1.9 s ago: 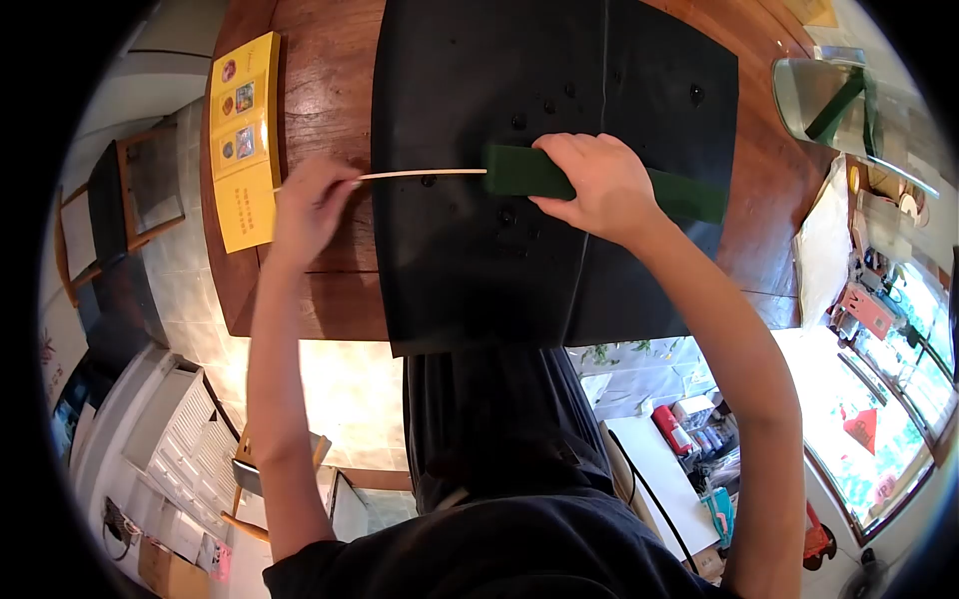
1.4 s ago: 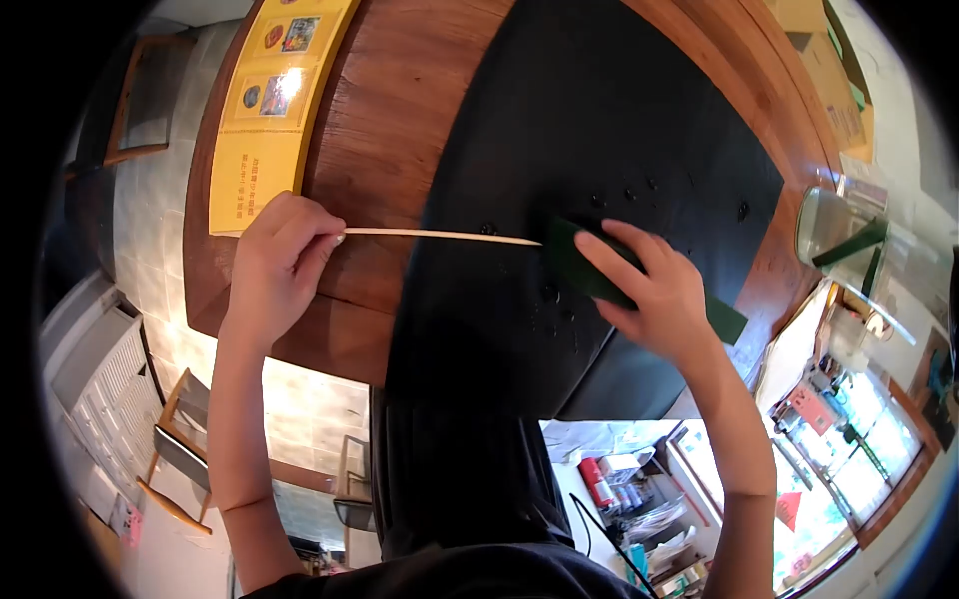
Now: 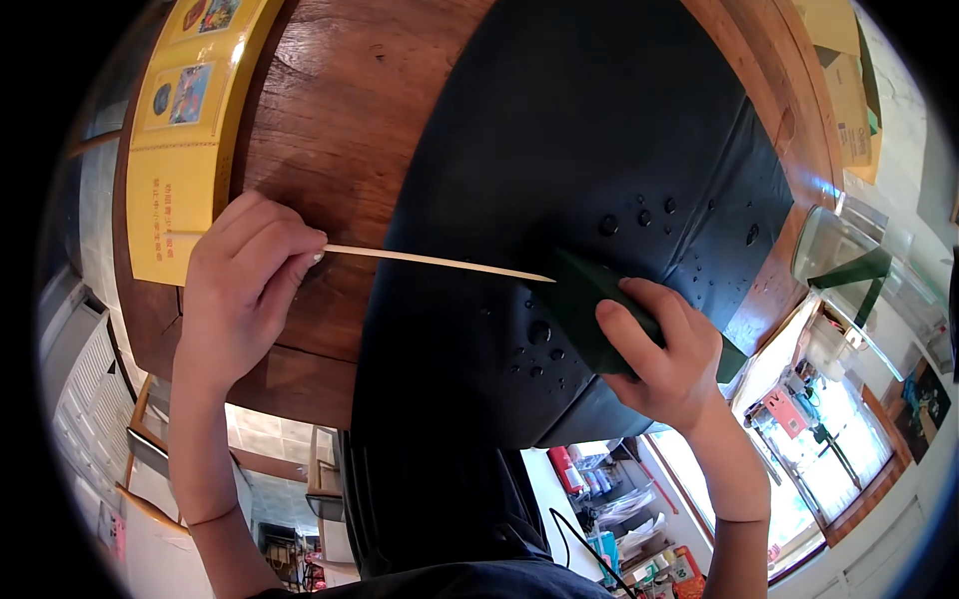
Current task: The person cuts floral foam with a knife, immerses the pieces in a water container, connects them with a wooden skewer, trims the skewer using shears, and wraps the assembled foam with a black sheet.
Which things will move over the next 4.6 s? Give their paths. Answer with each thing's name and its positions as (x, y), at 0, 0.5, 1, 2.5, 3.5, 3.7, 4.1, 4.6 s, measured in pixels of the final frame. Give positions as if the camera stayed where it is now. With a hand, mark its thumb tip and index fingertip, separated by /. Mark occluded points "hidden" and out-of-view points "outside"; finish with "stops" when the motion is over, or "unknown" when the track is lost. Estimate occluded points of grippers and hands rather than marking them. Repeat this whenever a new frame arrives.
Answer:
long green floral foam block: (632, 320) (641, 313) (643, 309) (705, 327) (707, 371) (702, 365) (694, 363) (695, 362)
wooden skewer: (364, 252) (358, 247) (363, 244) (474, 259) hidden hidden hidden hidden
left hand: (304, 252)/(308, 241) (294, 248)/(296, 236) (298, 245)/(300, 229) (452, 259)/(470, 250) (438, 239)/(444, 227) (440, 236)/(459, 217) (475, 261)/(494, 249) (511, 271)/(533, 256)
right hand: (610, 354)/(591, 310) (609, 340)/(591, 309) (607, 340)/(589, 310) (610, 342)/(595, 316) (686, 365)/(720, 333) (682, 364)/(715, 330) stops

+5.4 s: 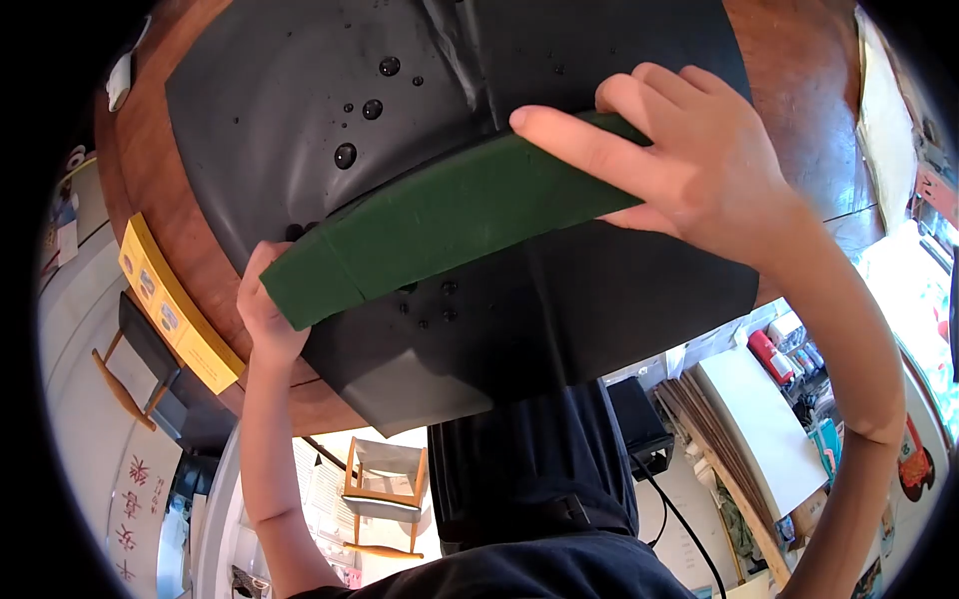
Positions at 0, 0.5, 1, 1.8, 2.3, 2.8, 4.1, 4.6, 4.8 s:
long green floral foam block: (468, 207) (526, 188) (500, 210) (482, 189) (513, 161) stops
wooden skewer: hidden hidden hidden (315, 264) (286, 295) (286, 295) hidden hidden hidden
left hand: (306, 272)/(303, 260) (302, 286)/(297, 259) (288, 288)/(284, 280) (312, 288)/(295, 276) (385, 402)/(333, 367) (465, 457)/(434, 463) (914, 259)/(912, 248) unknown
right hand: (626, 203)/(530, 127) (733, 182)/(775, 22) (611, 239)/(560, 100) (558, 250)/(527, 147) (697, 437)/(718, 417) (777, 470)/(771, 460) (911, 261)/(912, 257) unknown

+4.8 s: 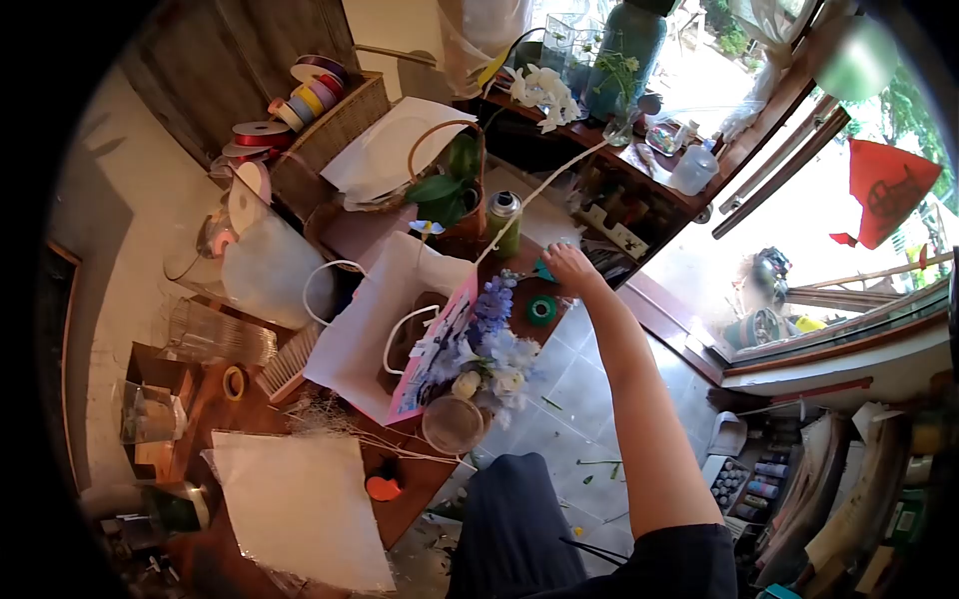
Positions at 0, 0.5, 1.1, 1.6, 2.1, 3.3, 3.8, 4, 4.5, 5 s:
stack of white wrapping sheets: (297, 506) (297, 506) (297, 506) (297, 506) (298, 508) (293, 508) (238, 481) (220, 519) (328, 545) (323, 526)

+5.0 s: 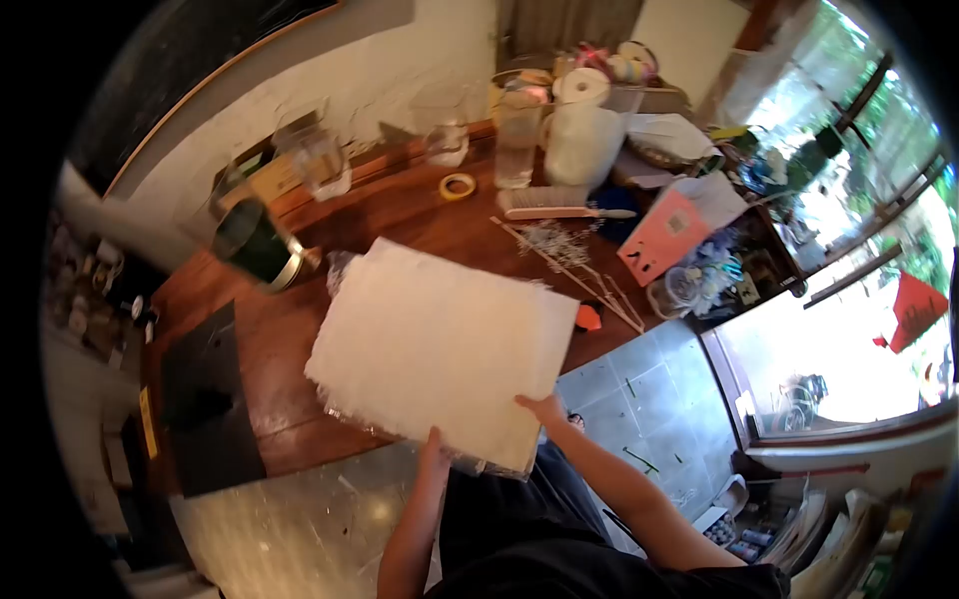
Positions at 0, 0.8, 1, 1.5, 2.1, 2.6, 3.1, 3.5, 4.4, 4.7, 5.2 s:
stack of white wrapping sheets: (442, 352) (537, 395) (540, 396) (618, 259) (768, 51) (691, 68) (653, 109) stops
small pale green tape roll: hidden hidden hidden hidden hidden hidden hidden hidden (799, 148) (702, 410) (690, 455)
left hand: (429, 426)/(440, 425) (439, 436)/(442, 426) (480, 453)/(465, 439) (503, 439)/(415, 403) (762, 31)/(749, 13) (670, 70)/(656, 59) (620, 121)/(608, 120) (644, 121)/(631, 116) (695, 361)/(685, 345) (715, 419)/(706, 408) (699, 466)/(697, 462)
right hand: (516, 397)/(521, 397) (635, 415)/(634, 402) (641, 405)/(637, 397) (778, 313)/(769, 300) (823, 75)/(819, 68) (741, 77)/(737, 71) (714, 110)/(714, 112) (710, 114)/(719, 117) (823, 175)/(815, 160) (738, 414)/(722, 414) (714, 467)/(698, 481)

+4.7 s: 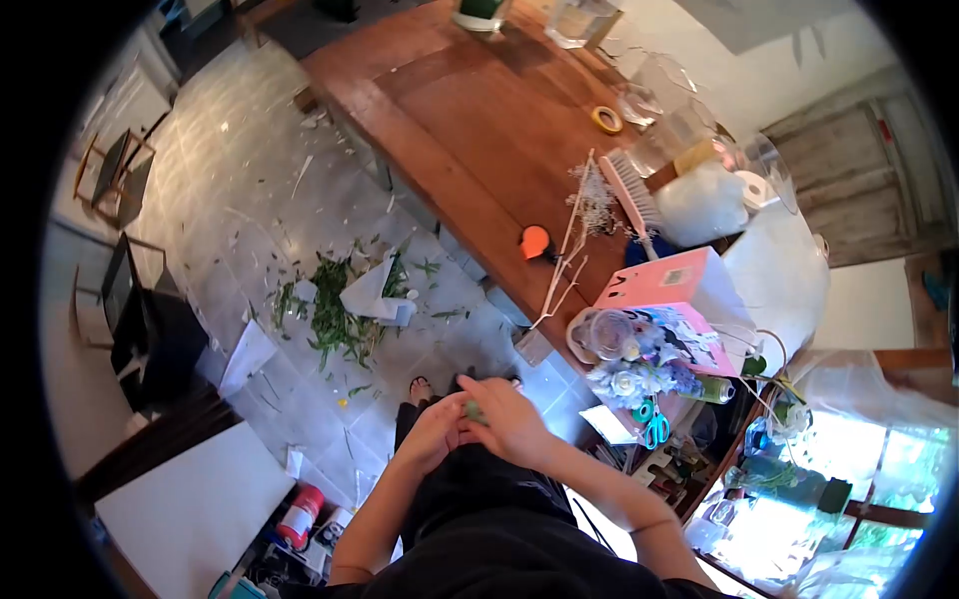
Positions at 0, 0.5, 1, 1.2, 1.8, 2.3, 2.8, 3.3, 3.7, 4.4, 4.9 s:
small pale green tape roll: (474, 410) (415, 424) (382, 421) (376, 417) (443, 305) (495, 226) stops
red-handled shears: hidden hidden hidden hidden hidden hidden hidden hidden hidden (364, 157) outside
left hand: (462, 406)/(474, 393) (398, 421)/(404, 419) (361, 458)/(369, 457) (364, 486)/(371, 484) (371, 502)/(370, 491) (446, 424)/(447, 418) (544, 447)/(541, 441) (456, 480)/(447, 474) (368, 484)/(367, 481) (235, 281)/(236, 256) (183, 151)/(188, 139)
right hand: (476, 429)/(466, 385) (399, 437)/(373, 409) (367, 470)/(335, 457) (371, 485)/(339, 476) (462, 224)/(471, 222) (490, 397)/(492, 398) (632, 496)/(640, 492) (665, 471)/(665, 474) (621, 484)/(620, 484) (341, 173)/(362, 141) outside

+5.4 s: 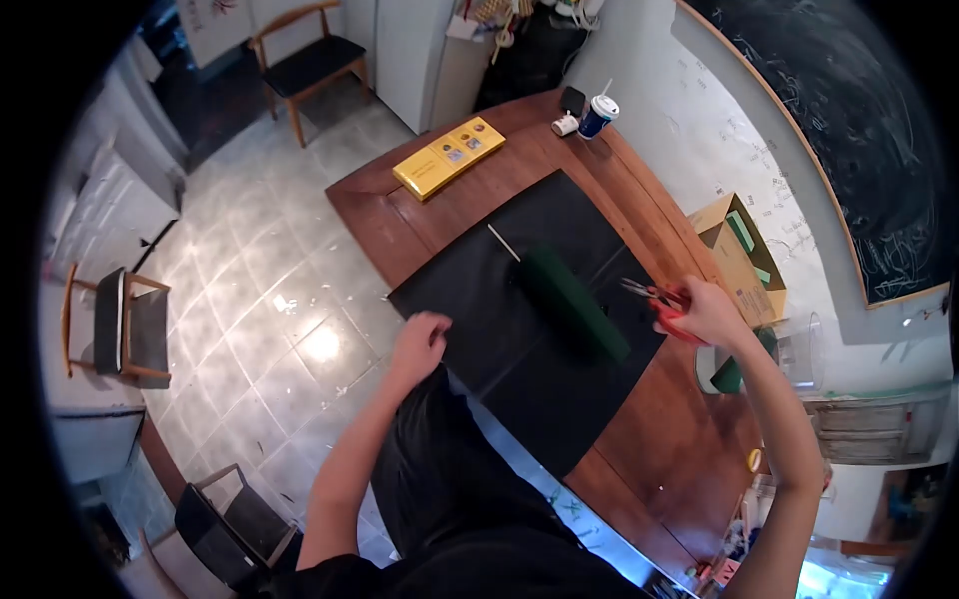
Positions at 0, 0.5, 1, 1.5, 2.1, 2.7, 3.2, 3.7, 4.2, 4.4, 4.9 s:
wooden skewer: (503, 243) (509, 246) (510, 244) (509, 239) (545, 283) (643, 488) (580, 377) (505, 254) (517, 258) stops
red-handled shears: (665, 305) (553, 239) (542, 245) (539, 247) (677, 322) (653, 495) (694, 388) (559, 297) (557, 298) (555, 298) (553, 289)
left hand: (438, 338)/(447, 329) (502, 246)/(503, 241) (499, 244)/(502, 242) (499, 241)/(501, 239) (533, 285)/(543, 279) (639, 482)/(634, 479) (578, 393)/(574, 400) (504, 259)/(511, 260) (511, 258)/(518, 256) stops
right hand: (656, 323)/(677, 295) (562, 240)/(561, 234) (551, 239)/(553, 234) (550, 237)/(551, 234) (659, 315)/(675, 323) (648, 500)/(657, 501) (688, 398)/(698, 386) (559, 301)/(565, 267) (561, 307)/(563, 279) (560, 308)/(562, 280) (561, 293)/(562, 278)

